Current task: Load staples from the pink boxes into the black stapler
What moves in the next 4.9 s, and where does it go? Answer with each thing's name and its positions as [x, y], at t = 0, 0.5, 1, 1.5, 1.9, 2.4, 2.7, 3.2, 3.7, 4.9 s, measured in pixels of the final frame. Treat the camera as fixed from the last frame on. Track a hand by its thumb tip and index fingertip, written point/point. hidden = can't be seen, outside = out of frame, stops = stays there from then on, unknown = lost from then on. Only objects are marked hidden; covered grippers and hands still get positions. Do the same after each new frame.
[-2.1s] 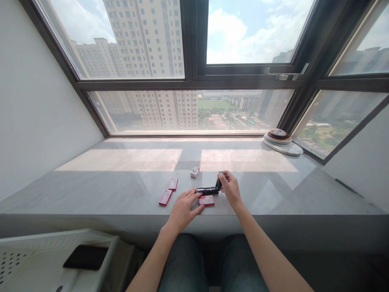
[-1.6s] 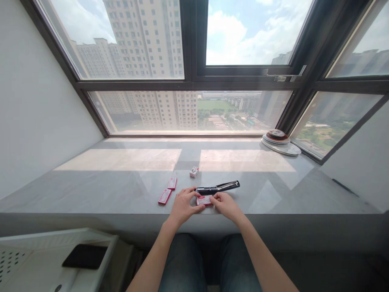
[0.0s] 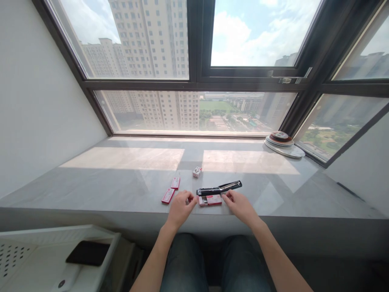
black stapler: [218, 190] [220, 189] [209, 186] [205, 188] [205, 187] [218, 188] [220, 188] [184, 187] [168, 183] [169, 184]
pink staple box: [211, 200] [211, 200] [211, 200] [200, 199] [174, 191] hidden hidden hidden hidden [160, 190]
pink staple box: [176, 182] [176, 182] [176, 182] [176, 182] [176, 182] hidden hidden hidden hidden [158, 178]
small white patterned box: [197, 172] [197, 172] [197, 172] [197, 172] [197, 172] [197, 171] [202, 176] [178, 182] [163, 178] [164, 178]
left hand: [199, 199]/[196, 202] [207, 198]/[206, 194] [209, 198]/[205, 196] [201, 201]/[198, 203] [180, 194]/[178, 191] [198, 181]/[196, 169] [204, 185]/[204, 177] [178, 189]/[180, 181] [161, 183]/[163, 177] unknown
right hand: [222, 196]/[225, 202] [232, 194]/[235, 190] [207, 187]/[209, 184] [206, 189]/[207, 185] [207, 189]/[208, 185] [218, 185]/[218, 185] [219, 185]/[218, 189] [184, 187]/[181, 185] [170, 182]/[168, 181] unknown

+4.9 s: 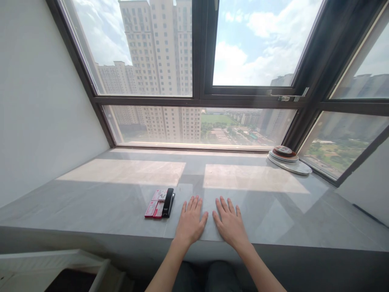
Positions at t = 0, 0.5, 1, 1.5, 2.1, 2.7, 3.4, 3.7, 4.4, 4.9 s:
black stapler: [168, 203] [168, 203] [168, 203] [168, 203] [168, 203] [169, 199] [212, 201] [223, 204] stops
pink staple box: [158, 210] [158, 210] [158, 210] [158, 210] [158, 210] [158, 210] [158, 210] [158, 210] [206, 221] [218, 219]

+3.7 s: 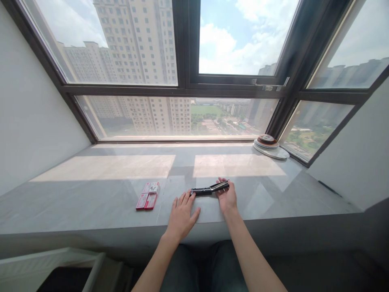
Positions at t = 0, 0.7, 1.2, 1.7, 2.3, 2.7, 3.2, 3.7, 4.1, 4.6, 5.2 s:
black stapler: [210, 190] [209, 189] [209, 189] [209, 189] [209, 189] [209, 189] [206, 193] [206, 193] [209, 193] [197, 195] [219, 194]
pink staple box: [150, 202] [195, 207] [206, 204] [198, 202] [205, 204] [207, 205] [203, 207] [203, 207] [203, 207] [203, 207] [199, 206]
left hand: [198, 208]/[197, 194] [192, 212]/[194, 201] [199, 209]/[199, 198] [199, 209]/[199, 198] [201, 209]/[199, 201] [192, 198]/[190, 191] [195, 201]/[193, 196] [195, 201]/[193, 196] [195, 201]/[193, 196] [194, 202]/[192, 196] [198, 212]/[207, 199]
right hand: [230, 181]/[223, 179] [206, 203]/[206, 205] [215, 199]/[217, 201] [205, 202]/[204, 203] [215, 202]/[213, 199] [206, 205]/[204, 201] [198, 194]/[196, 194] [203, 198]/[202, 197] [222, 185]/[220, 187] [201, 196]/[201, 193] [219, 191]/[217, 190]

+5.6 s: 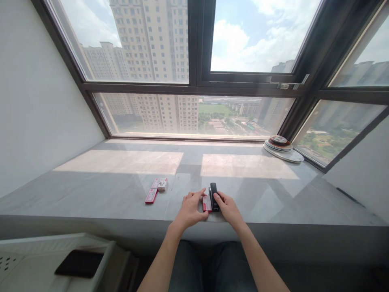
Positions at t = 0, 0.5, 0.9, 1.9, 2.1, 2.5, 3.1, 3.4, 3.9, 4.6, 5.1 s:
black stapler: [214, 196] [214, 197] [213, 197] [214, 197] [214, 197] [214, 197] [215, 197] [212, 196] [225, 194] [259, 191] [259, 191]
pink staple box: [207, 204] [209, 207] [209, 207] [209, 207] [209, 207] [209, 207] [209, 207] [207, 210] [221, 207] [254, 203] [254, 203]
pink staple box: [151, 195] [151, 196] [186, 206] [209, 203] [209, 203] [209, 203] [209, 203] [206, 207] [220, 204] [253, 199] [253, 199]
pink staple box: [156, 184] [156, 184] [156, 184] [155, 189] [161, 200] [208, 200] [208, 200] [205, 200] [219, 198] [254, 195] [254, 195]
small white patterned box: [162, 184] [162, 184] [162, 184] [162, 184] [162, 184] [162, 184] [169, 183] [201, 190] [216, 187] [248, 183] [248, 183]
left hand: [206, 213]/[207, 189] [157, 198]/[149, 191] [192, 215]/[186, 200] [156, 196]/[156, 189] [164, 205]/[161, 196] [211, 211]/[211, 192] [169, 179]/[168, 180] [197, 184]/[198, 187] [214, 185]/[213, 187] [240, 185]/[237, 181] [196, 197]/[196, 186]
right hand: [215, 194]/[212, 194] [219, 193]/[217, 193] [219, 194]/[215, 194] [219, 194]/[215, 197] [219, 194]/[214, 198] [218, 194]/[214, 197] [212, 213]/[215, 198] [208, 213]/[210, 200] [224, 210]/[222, 201] [263, 205]/[263, 190] [213, 199]/[214, 187]

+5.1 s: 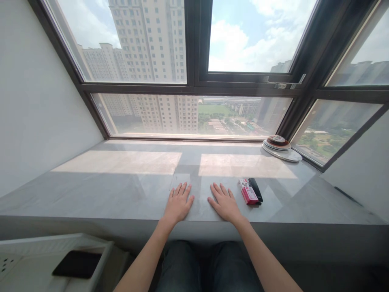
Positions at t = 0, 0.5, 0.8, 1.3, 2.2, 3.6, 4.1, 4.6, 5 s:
black stapler: [256, 190] [256, 190] [256, 190] [256, 190] [256, 190] [256, 190] [256, 190] [253, 184] [243, 190]
pink staple box: [251, 202] [251, 202] [251, 202] [251, 202] [251, 202] [251, 202] [251, 202] [251, 202] [238, 202]
pink staple box: [250, 199] [250, 199] [250, 199] [250, 199] [250, 199] [250, 199] [250, 199] [250, 199] [238, 199]
pink staple box: [251, 194] [251, 194] [251, 194] [251, 194] [251, 194] [251, 194] [251, 194] [251, 194] [237, 194]
small white patterned box: [244, 182] [244, 182] [244, 182] [244, 182] [244, 182] [244, 182] [244, 182] [244, 182] [233, 184]

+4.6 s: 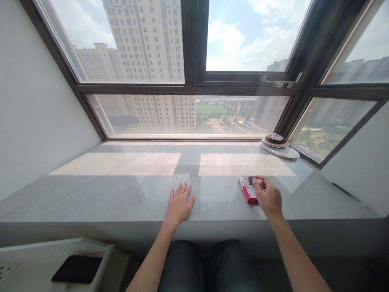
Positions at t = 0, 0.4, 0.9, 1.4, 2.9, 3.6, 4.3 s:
black stapler: [253, 183] [244, 189] [211, 193] [217, 195] [205, 191] [220, 195] [220, 195]
pink staple box: [251, 200] [239, 202] [213, 199] [190, 197] [190, 197] [205, 207] [198, 207]
pink staple box: [250, 197] [239, 198] hidden hidden [167, 203] stops
pink staple box: [250, 192] [238, 193] [195, 192] [174, 188] stops
small white patterned box: [244, 182] [234, 183] [194, 183] [196, 178] stops
left hand: [193, 197]/[193, 186] [193, 195]/[192, 188] [199, 194]/[188, 183] [177, 189]/[173, 185] [203, 215]/[204, 201] [202, 214]/[201, 206] [199, 214]/[199, 204]
right hand: [253, 183]/[253, 180] [243, 187]/[241, 195] [212, 188]/[214, 186] [219, 191]/[221, 188] [204, 188]/[206, 187] [212, 204]/[216, 210] [198, 194]/[198, 196]

